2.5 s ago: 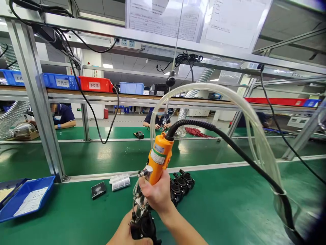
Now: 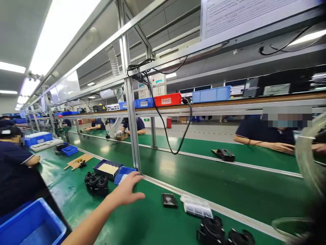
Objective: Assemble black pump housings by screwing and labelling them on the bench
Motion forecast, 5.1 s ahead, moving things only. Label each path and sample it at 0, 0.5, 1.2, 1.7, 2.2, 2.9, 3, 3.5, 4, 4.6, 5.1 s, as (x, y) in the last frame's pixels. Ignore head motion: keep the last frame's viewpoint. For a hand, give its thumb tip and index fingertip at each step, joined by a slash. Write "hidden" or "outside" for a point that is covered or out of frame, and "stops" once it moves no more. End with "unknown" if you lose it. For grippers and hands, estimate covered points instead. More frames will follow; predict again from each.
orange electric screwdriver: hidden hidden outside outside outside (311, 213) (323, 218) outside outside (311, 222) outside
black pump housing: (101, 186) (124, 206) outside outside outside outside outside outside outside outside outside
black pump housing: (95, 183) (111, 195) (150, 225) (159, 231) stops
black pump housing: (90, 180) (105, 193) (140, 223) (145, 218) stops

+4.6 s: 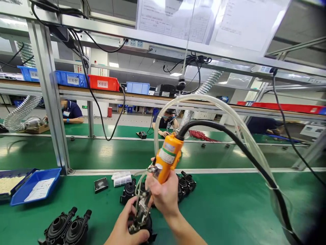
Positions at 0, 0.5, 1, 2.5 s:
orange electric screwdriver: (166, 161) (186, 156) (170, 158) (181, 158)
black pump housing: (143, 227) (144, 229) (145, 228) (140, 214)
left hand: (149, 236)/(143, 198) outside/(145, 210) outside/(147, 215) (144, 223)/(137, 199)
right hand: (147, 173)/(155, 161) (164, 166)/(167, 154) (146, 172)/(154, 164) (154, 173)/(161, 163)

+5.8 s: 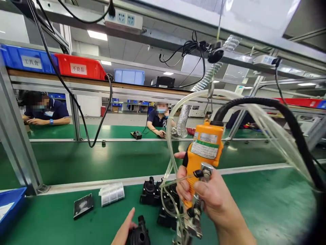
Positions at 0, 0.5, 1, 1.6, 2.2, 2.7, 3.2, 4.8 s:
orange electric screwdriver: (203, 160) (209, 164) (204, 161) (217, 162) (203, 163) (176, 163) (247, 175) (189, 172)
black pump housing: (139, 235) (139, 236) (140, 237) (140, 237) (141, 244) outside stops
right hand: (186, 178)/(177, 156) (206, 181)/(182, 159) (194, 173)/(182, 153) (190, 178)/(188, 154) (171, 175)/(174, 157) (146, 180)/(155, 171) (209, 193)/(201, 164) (152, 200)/(161, 178)

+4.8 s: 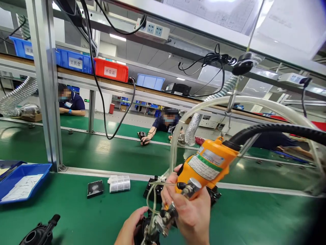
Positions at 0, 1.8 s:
black pump housing: (146, 231) (149, 242)
left hand: outside/(150, 209) outside/(155, 222)

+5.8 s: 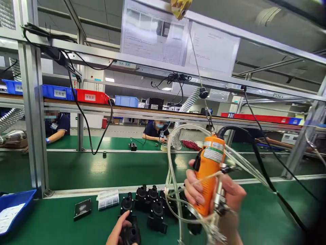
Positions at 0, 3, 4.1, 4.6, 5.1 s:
orange electric screwdriver: (209, 174) (163, 169) (172, 163) (165, 165) (151, 168)
black pump housing: (130, 233) outside outside outside outside
left hand: (133, 238)/(132, 212) outside/(141, 218) outside/(142, 228) outside/(141, 229) outside/(140, 223)
right hand: (221, 170)/(193, 164) (137, 185)/(144, 177) (153, 171)/(156, 165) (144, 177)/(148, 172) (131, 185)/(140, 179)

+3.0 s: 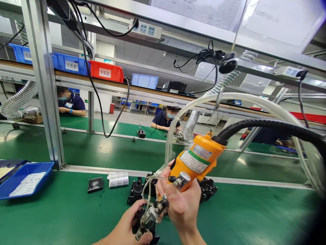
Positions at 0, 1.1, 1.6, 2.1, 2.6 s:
orange electric screwdriver: (193, 165) (207, 159) (193, 159) (176, 161) (221, 166)
black pump housing: (144, 225) (146, 228) (146, 230) (145, 230) (139, 220)
left hand: (151, 240)/(152, 202) outside/(152, 211) outside/(151, 212) (151, 244)/(150, 206) (143, 226)/(139, 196)
right hand: (160, 178)/(166, 170) (182, 166)/(181, 158) (166, 169)/(169, 163) (152, 177)/(161, 170) (191, 176)/(190, 175)

